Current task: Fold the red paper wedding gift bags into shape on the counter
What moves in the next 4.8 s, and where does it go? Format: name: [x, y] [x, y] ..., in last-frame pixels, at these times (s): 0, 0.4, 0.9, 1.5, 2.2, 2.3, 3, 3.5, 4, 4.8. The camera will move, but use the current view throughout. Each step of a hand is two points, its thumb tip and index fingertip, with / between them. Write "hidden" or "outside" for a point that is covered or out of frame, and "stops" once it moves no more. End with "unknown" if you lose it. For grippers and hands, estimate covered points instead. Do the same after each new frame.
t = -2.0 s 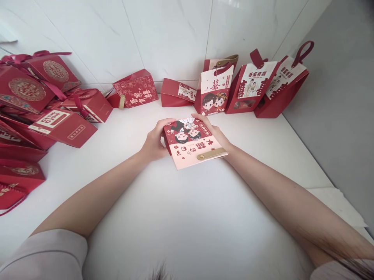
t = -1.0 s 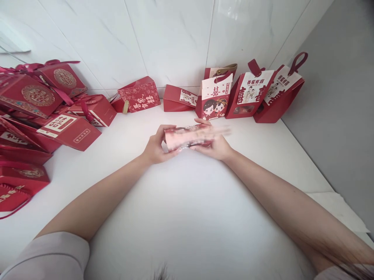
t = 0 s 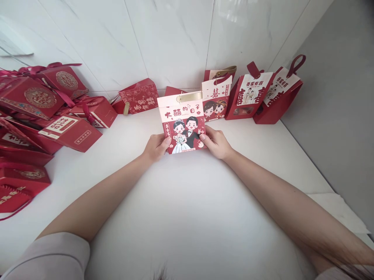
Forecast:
red and pink bride-and-groom gift bag with gold handle: [183, 124] [184, 124] [183, 122] [184, 122] [183, 121] [184, 121] [187, 122] [188, 134] [169, 124] [175, 130]
left hand: [172, 137]/[172, 147] [172, 137]/[170, 148] [173, 135]/[169, 148] [174, 134]/[170, 146] [174, 134]/[171, 146] [174, 134]/[171, 146] [170, 134]/[166, 121] [185, 160]/[174, 117] unknown
right hand: [197, 135]/[194, 133] [197, 135]/[194, 133] [198, 132]/[194, 131] [197, 131]/[194, 130] [197, 130]/[194, 130] [197, 130]/[194, 130] [197, 139]/[196, 122] [192, 144]/[200, 146] [189, 154]/[184, 127] [188, 150]/[185, 126]

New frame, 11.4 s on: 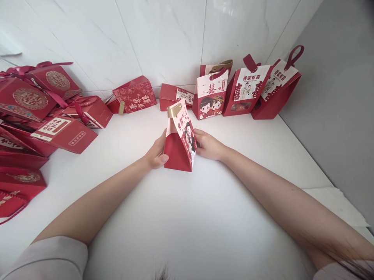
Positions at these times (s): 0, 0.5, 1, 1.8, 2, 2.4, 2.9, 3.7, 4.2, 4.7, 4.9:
red and pink bride-and-groom gift bag with gold handle: [179, 138] [177, 132] [176, 128] [176, 128] [176, 128] [177, 128] [176, 127] [176, 126] stops
left hand: [166, 156]/[180, 129] [159, 145]/[181, 134] [155, 140]/[179, 133] [157, 143]/[181, 134] [157, 142]/[181, 135] [159, 142]/[177, 138] [159, 140]/[183, 132] [163, 138]/[185, 124] [156, 141]/[175, 133] [155, 138]/[174, 127] [155, 139]/[174, 128]

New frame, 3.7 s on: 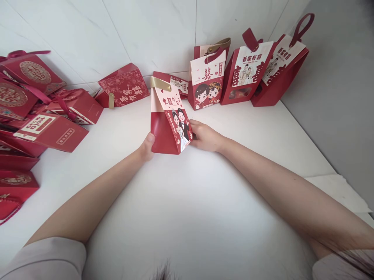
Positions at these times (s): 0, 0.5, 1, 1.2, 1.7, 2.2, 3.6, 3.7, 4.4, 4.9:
red and pink bride-and-groom gift bag with gold handle: [168, 118] [168, 118] [168, 116] [168, 116] [169, 116] [168, 114] [181, 173] [184, 173] [188, 162] [167, 121]
left hand: [153, 132]/[178, 115] [147, 136]/[168, 125] [146, 132]/[167, 119] [146, 133]/[167, 121] [148, 133]/[171, 120] [147, 133]/[170, 123] [166, 167]/[173, 138] [170, 172]/[175, 140] [176, 174]/[182, 145] [164, 133]/[160, 114]
right hand: [185, 140]/[177, 135] [185, 140]/[178, 136] [185, 139]/[178, 136] [185, 140]/[178, 136] [185, 140]/[177, 135] [185, 140]/[178, 136] [185, 141]/[178, 131] [184, 141]/[178, 131] [184, 142]/[178, 135] [192, 119]/[187, 123]

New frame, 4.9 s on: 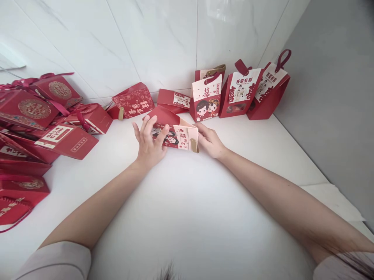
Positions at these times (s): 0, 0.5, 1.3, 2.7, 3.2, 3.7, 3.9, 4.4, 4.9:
red and pink bride-and-groom gift bag with gold handle: [172, 132] [169, 128] [174, 129] [168, 127] stops
right hand: [195, 131]/[190, 134] [192, 132]/[193, 136] [197, 129]/[200, 139] [186, 147]/[186, 147] [186, 146]/[184, 145] stops

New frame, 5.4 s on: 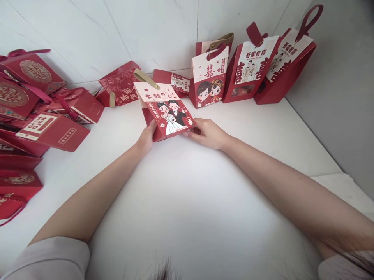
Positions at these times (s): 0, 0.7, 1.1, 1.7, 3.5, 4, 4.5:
red and pink bride-and-groom gift bag with gold handle: [164, 110] [164, 111] [163, 112] [169, 112] [172, 128] stops
left hand: [153, 118]/[168, 118] [155, 117]/[168, 119] [156, 120]/[168, 117] [158, 125]/[132, 95] [163, 124]/[160, 113] unknown
right hand: [184, 134]/[184, 131] [184, 134]/[184, 131] [184, 135]/[182, 130] [183, 137]/[189, 95] [184, 145]/[180, 112] stops

